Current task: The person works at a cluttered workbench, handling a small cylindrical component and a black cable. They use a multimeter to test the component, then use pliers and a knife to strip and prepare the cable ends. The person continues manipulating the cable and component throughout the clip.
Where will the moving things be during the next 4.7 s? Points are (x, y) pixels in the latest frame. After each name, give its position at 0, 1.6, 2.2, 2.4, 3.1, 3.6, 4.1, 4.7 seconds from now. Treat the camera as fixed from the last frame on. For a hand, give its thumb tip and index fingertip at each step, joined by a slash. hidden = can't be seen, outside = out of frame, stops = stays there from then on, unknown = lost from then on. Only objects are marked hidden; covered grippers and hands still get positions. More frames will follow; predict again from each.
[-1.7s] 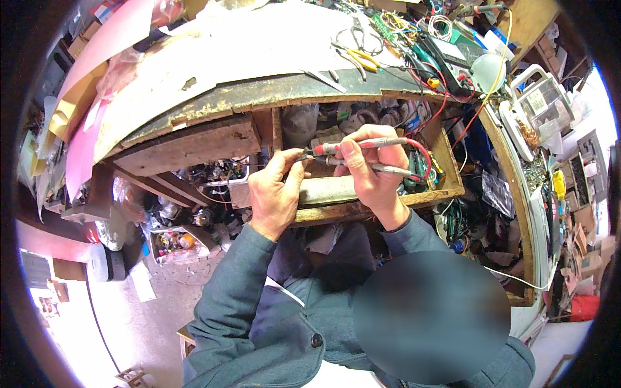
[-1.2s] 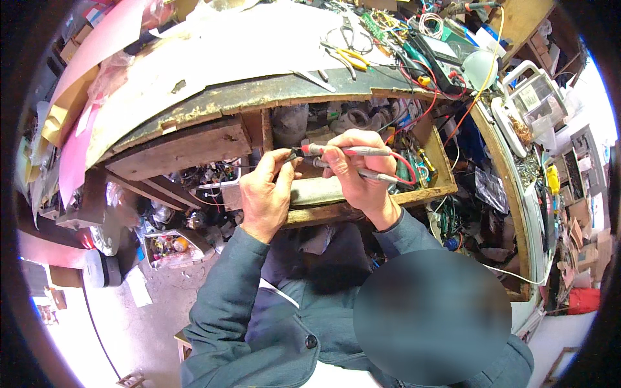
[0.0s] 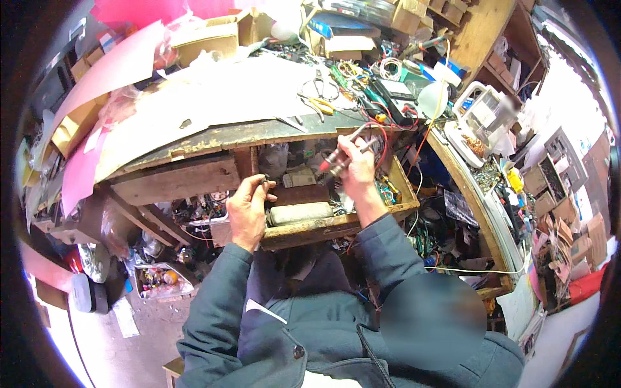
black cable: (265, 178) (224, 158) (214, 178) (217, 178) (215, 182) stops
metal scissors: (319, 84) (319, 84) (319, 84) (319, 84) (319, 84) (319, 84) (320, 81) (342, 66)
left hand: (261, 184)/(265, 177) (293, 187)/(286, 184) (290, 196)/(278, 189) stops
right hand: (340, 139)/(339, 146) (302, 93)/(301, 92) (348, 79)/(346, 76) (358, 67)/(361, 66) (331, 85)/(338, 84) (350, 70)/(353, 68) (328, 91)/(331, 87) (342, 61)/(339, 68)

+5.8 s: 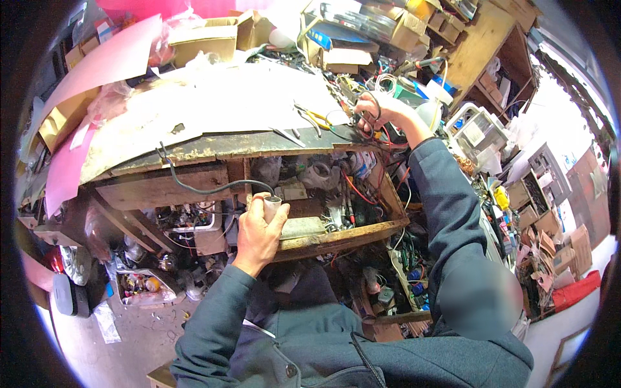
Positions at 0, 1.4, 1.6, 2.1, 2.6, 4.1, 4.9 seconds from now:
small white cylindrical component: (271, 208) (266, 201) (269, 195) (277, 185) (278, 155) (164, 108) (151, 116)
black cable: (204, 191) (200, 177) (203, 158) (224, 124) (268, 95) (241, 127) (241, 127)
metal scissors: (363, 113) (322, 195) (316, 204) (297, 189) (298, 173) (305, 199) (304, 204)
left hand: (283, 206)/(272, 200) (283, 202)/(276, 192) (284, 200)/(279, 190) (283, 188)/(276, 181) (277, 167)/(270, 156) (179, 113)/(167, 109) (141, 117)/(148, 104)
right hand: (357, 107)/(357, 113) (318, 213)/(335, 197) (308, 222)/(328, 204) (296, 204)/(307, 194) (294, 178)/(304, 179) (304, 207)/(314, 201) (311, 211)/(317, 204)

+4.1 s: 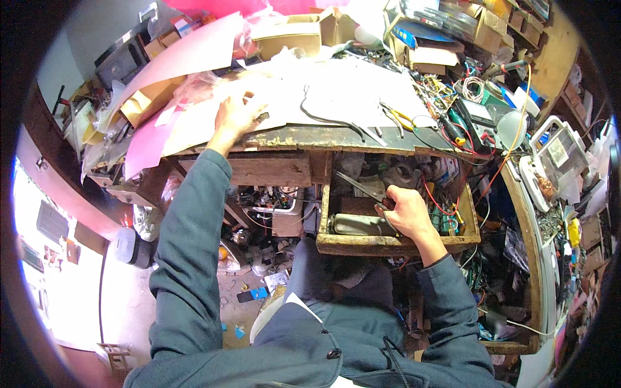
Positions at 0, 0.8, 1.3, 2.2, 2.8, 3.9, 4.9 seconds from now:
small white cylindrical component: (248, 98) (237, 104) stops
black cable: (325, 120) (325, 120) (325, 120) (326, 118) (286, 200) (303, 223) (307, 220)
metal scissors: (380, 198) (380, 204) (376, 203) (382, 196) (419, 143) (414, 123) (414, 123)
left hand: (264, 103)/(253, 98) (228, 104)/(235, 93) (285, 106)/(289, 97) (325, 136)/(342, 121) (300, 230)/(311, 217) (311, 265)/(321, 253) (299, 225)/(300, 217)
right hand: (380, 206)/(391, 201) (386, 211)/(393, 205) (384, 210)/(392, 205) (384, 206)/(397, 202) (421, 158)/(423, 154) (323, 182)/(324, 174) (312, 212)/(318, 216)

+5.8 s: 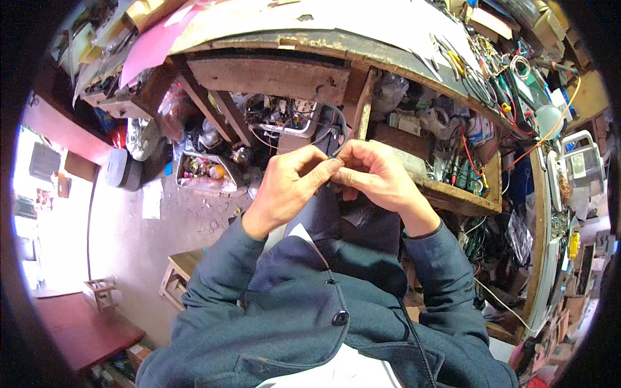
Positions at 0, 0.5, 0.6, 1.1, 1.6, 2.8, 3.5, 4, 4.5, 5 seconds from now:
black cable: (342, 124) (301, 135) (316, 129) (305, 180) (297, 243) (348, 192) (343, 202) (326, 190) (341, 277) (411, 247)
thin brown wire: hidden hidden hidden hidden hidden (295, 202) (298, 226) (309, 189) (333, 282) (340, 277)
left hand: (336, 162)/(329, 174) (337, 179)/(342, 191) (340, 176)/(337, 195) (340, 216)/(315, 259) (344, 314)/(308, 315) (254, 187)/(260, 211) (268, 217)/(268, 218) (313, 197)/(320, 213) (328, 295)/(292, 291) (301, 303)/(268, 300)
right hand: (331, 172)/(334, 171) (356, 184)/(358, 177) (351, 188)/(358, 183) (344, 244)/(362, 242) (380, 307)/(396, 296) (421, 218)/(405, 205) (384, 194)/(378, 187) (360, 216)/(359, 199) (381, 275)/(419, 251) (462, 214)/(498, 202)

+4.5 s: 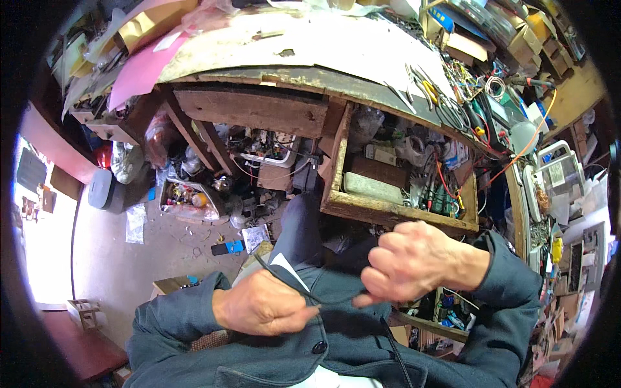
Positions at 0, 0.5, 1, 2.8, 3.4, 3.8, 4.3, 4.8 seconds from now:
black cable: (325, 302) (390, 272) (419, 98) (346, 149) (353, 187) (357, 182) (360, 151) (286, 158)
thin brown wire: (318, 307) (324, 302) (271, 163) (326, 159) (338, 201) (321, 181) (317, 184) (308, 210)
thin blue wire: hidden hidden hidden hidden (344, 218) (341, 215) (332, 210) (296, 206)
left hand: (314, 318)/(279, 316) (289, 326)/(257, 324) (281, 197)/(264, 205) (336, 195)/(338, 191) (338, 221)/(337, 238) (332, 222)/(335, 223) (323, 214)/(323, 210) (319, 216)/(316, 213)
right hand: (363, 298)/(397, 276) (438, 239)/(473, 225) (463, 111)/(455, 131) (337, 187)/(348, 179) (350, 224)/(346, 214) (354, 193)/(345, 196) (347, 194)/(331, 193) (322, 203)/(318, 202)

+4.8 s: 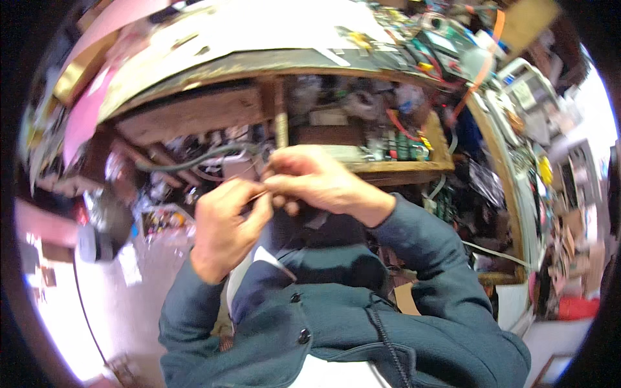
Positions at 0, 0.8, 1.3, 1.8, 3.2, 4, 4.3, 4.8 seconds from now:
black cable: (218, 152) (347, 178) (376, 167) (277, 168) (452, 13) (422, 135) (362, 133) (197, 229)
thin brown wire: (255, 196) (174, 194) (212, 182) (211, 185) (303, 199) (304, 17) hidden hidden
thin blue wire: (246, 196) (209, 204) (253, 174) (201, 176) (316, 206) hidden hidden hidden
left hand: (267, 199)/(264, 197) (142, 213)/(134, 230) (185, 203)/(182, 215) (228, 208)/(228, 188) (315, 231)/(297, 245) (306, 27)/(308, 12) (335, 156)/(340, 123) (186, 219)/(194, 219)
right hand: (267, 185)/(264, 185) (417, 176)/(410, 174) (447, 158)/(441, 159) (352, 158)/(348, 170) (462, 6)/(456, 15) (464, 126)/(453, 133) (404, 107)/(399, 126) (325, 146)/(324, 147)

